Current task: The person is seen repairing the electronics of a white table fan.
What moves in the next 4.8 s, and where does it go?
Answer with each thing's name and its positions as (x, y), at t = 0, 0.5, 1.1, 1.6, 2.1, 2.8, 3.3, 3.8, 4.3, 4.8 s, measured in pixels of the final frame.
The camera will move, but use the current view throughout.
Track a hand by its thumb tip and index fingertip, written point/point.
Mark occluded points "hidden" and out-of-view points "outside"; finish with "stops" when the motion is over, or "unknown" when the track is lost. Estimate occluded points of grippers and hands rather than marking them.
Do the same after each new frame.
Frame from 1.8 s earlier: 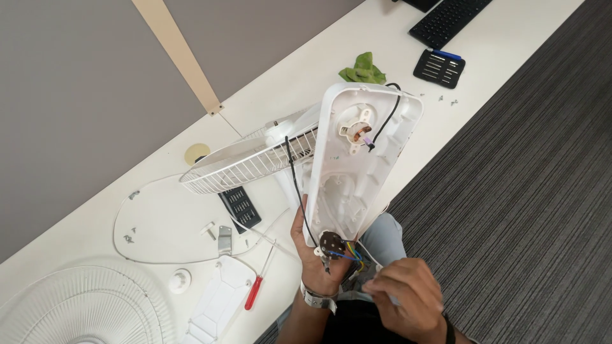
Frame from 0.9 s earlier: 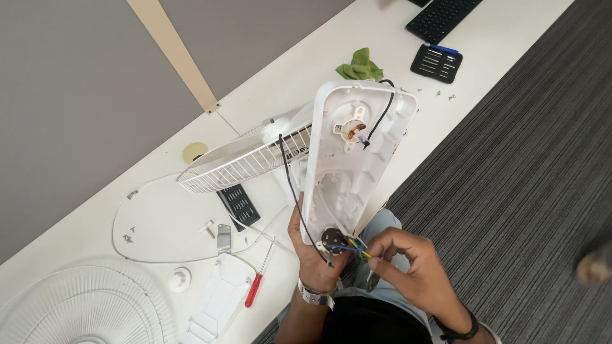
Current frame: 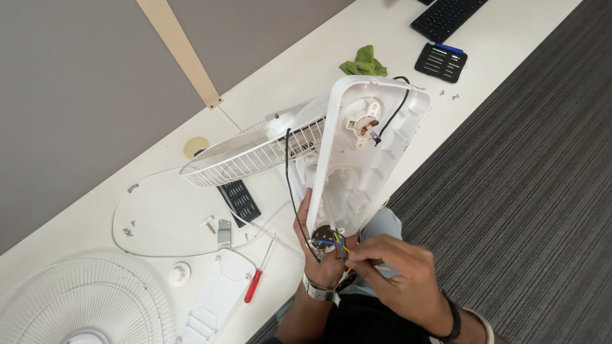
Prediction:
white table fan with open base: (338, 151) (336, 153) (334, 154) (338, 155) (331, 158) (331, 157) (338, 156) (329, 158) stops
round brown switch plate with coloured wires: (325, 239) (329, 254) (333, 276) (378, 266) (395, 234) (374, 261) (354, 265) (328, 255) stops
left hand: (343, 235)/(309, 194) (337, 236)/(309, 195) (308, 205)/(320, 191) (310, 194)/(332, 182) (304, 200)/(321, 188) (357, 239)/(298, 207) (334, 248)/(345, 234) (320, 246)/(334, 248) (315, 244)/(334, 242) (314, 246)/(332, 240)
right hand: (350, 262)/(354, 254) (347, 285)/(341, 268) (340, 269)/(340, 260) (379, 225)/(371, 219) (392, 206)/(385, 199) (371, 219)/(371, 211) (361, 218)/(361, 214) (352, 220)/(353, 215) (358, 230)/(362, 231) (351, 259)/(359, 247)

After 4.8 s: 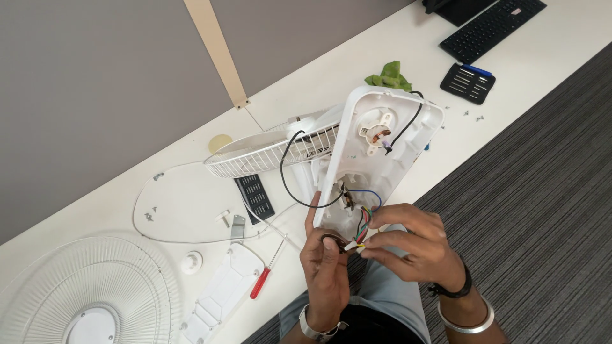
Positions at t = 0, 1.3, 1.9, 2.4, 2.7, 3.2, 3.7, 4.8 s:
round brown switch plate with coloured wires: (337, 245) (340, 239) (342, 231) (356, 227) (366, 225) (366, 234) (355, 234) (352, 205)
left hand: (328, 237)/(344, 235) (343, 242)/(347, 230) (319, 234)/(342, 203) (340, 236)/(350, 221) (341, 233)/(348, 213) (334, 230)/(356, 225) (343, 232)/(350, 238) (351, 233)/(352, 223)
right hand: (362, 255)/(371, 243) (342, 249)/(346, 241) (348, 245)/(347, 225) (372, 233)/(354, 209) (370, 235)/(357, 223) (363, 250)/(363, 253) (408, 227)/(407, 234) (392, 129)/(395, 113)

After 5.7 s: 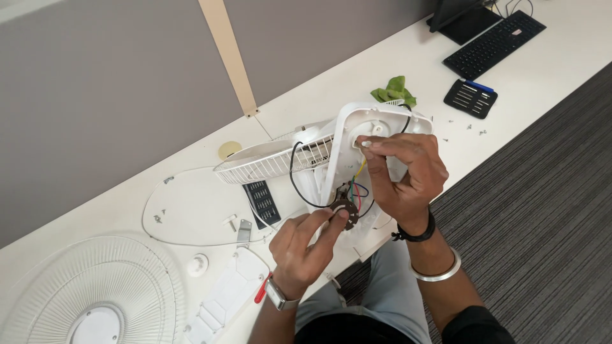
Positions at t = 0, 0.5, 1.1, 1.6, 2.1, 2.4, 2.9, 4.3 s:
white table fan with open base: (342, 164) (340, 167) (344, 174) (349, 169) (352, 168) (354, 158) (336, 136) (338, 130)
round brown switch plate with coloured wires: (344, 214) (349, 205) (344, 215) (347, 215) (345, 216) (353, 231) (344, 191) (353, 188)
left hand: (334, 218)/(341, 212) (358, 214)/(354, 204) (369, 147)/(387, 127) (381, 139)/(367, 130) (378, 137)/(364, 127) (357, 103)/(367, 99) (324, 82)/(331, 84) (326, 157)/(340, 145)
right hand: (367, 144)/(376, 147) (360, 152)/(373, 151) (366, 147)/(384, 146) (439, 190)/(442, 174) (389, 212)/(384, 215) (399, 207)/(384, 215) (413, 224)/(394, 234) (370, 122)/(353, 105)

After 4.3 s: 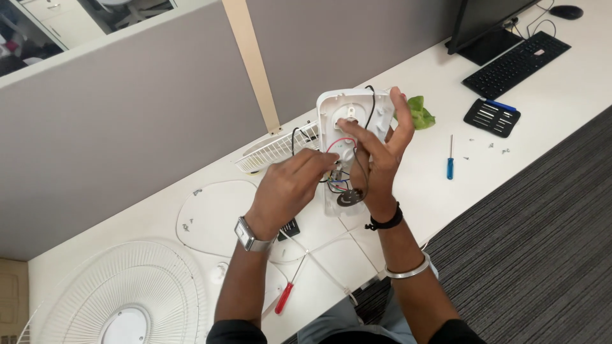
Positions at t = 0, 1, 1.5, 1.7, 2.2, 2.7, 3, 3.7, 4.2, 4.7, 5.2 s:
round brown switch plate with coloured wires: (349, 197) (338, 202) (331, 191) (329, 196) (329, 185) (328, 180) (363, 161) (353, 132) (352, 129) (353, 130) (358, 133)
left hand: (324, 169)/(335, 157) (335, 153)/(334, 144) (344, 134)/(333, 124) (352, 132)/(334, 92) (346, 124)/(344, 103) (345, 119)/(334, 118) (344, 117)/(333, 117) (347, 116)/(336, 115) (348, 114)/(338, 111) (344, 113)/(335, 112) (344, 150)/(340, 150)
right hand: (364, 137)/(347, 122) (333, 148)/(331, 133) (333, 146)/(338, 141) (335, 144)/(338, 141) (340, 133)/(345, 131) (368, 174)/(345, 159) (355, 165)/(352, 157) (352, 134)/(362, 127) (347, 130)/(361, 121) (352, 129)/(362, 120) (359, 130)/(368, 128)

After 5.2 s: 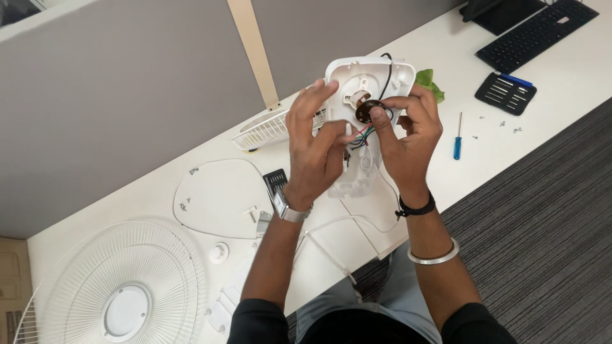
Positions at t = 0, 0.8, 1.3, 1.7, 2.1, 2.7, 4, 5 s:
white table fan with open base: (343, 119) (331, 120) (332, 120) (332, 120) (332, 120) (332, 119) (339, 118) (339, 120)
round brown switch plate with coloured wires: (369, 111) (352, 139) (352, 164) (373, 160) (375, 151) (364, 144) (374, 136) (387, 126)
left hand: (352, 130)/(349, 130) (310, 125)/(313, 128) (317, 122)/(317, 128) (320, 121)/(321, 125) (322, 123)/(323, 128) (332, 123)/(328, 123) (344, 130)/(344, 134) (355, 139)/(347, 142)
right hand: (370, 107)/(380, 105) (363, 126)/(350, 127) (369, 157)/(336, 149) (357, 169)/(358, 164) (376, 138)/(374, 135) (374, 151)/(358, 140) (382, 146)/(386, 108) (388, 130)/(388, 117)

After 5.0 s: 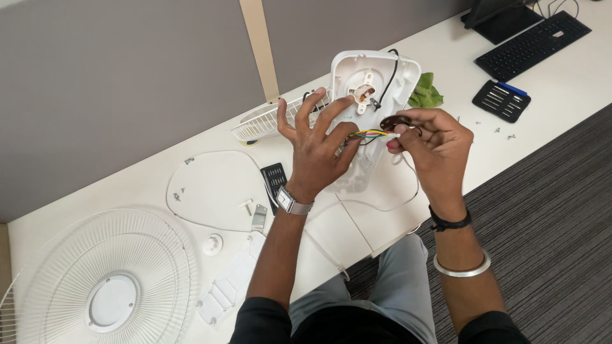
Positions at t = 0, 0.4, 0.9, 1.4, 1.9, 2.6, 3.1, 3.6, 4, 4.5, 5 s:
white table fan with open base: (348, 115) (349, 114) (349, 113) (350, 113) (364, 104) (412, 98) (412, 114) (410, 136) (402, 142) (400, 136) (384, 106)
round brown switch plate with coloured wires: (395, 123) (385, 124) (370, 131) (387, 120) (432, 157) (459, 194) (443, 216) (432, 223) (425, 230) (397, 229) (382, 185)
left hand: (362, 135)/(354, 137) (357, 133)/(358, 131) (365, 143)/(354, 144) (365, 144)/(357, 133) (350, 129)/(383, 109) (444, 130)/(472, 121) (455, 168)/(470, 168) (440, 200)/(451, 194) (427, 208)/(424, 202) (407, 182)/(410, 179) (328, 140)/(328, 132)
right hand: (396, 127)/(397, 114) (394, 127)/(396, 118) (375, 130)/(376, 122) (394, 119)/(397, 113) (439, 165)/(443, 147) (456, 200)/(466, 182) (446, 217)/(446, 208) (433, 224)/(433, 216) (431, 230)/(430, 220) (472, 165)/(485, 153) (464, 98)/(457, 127)

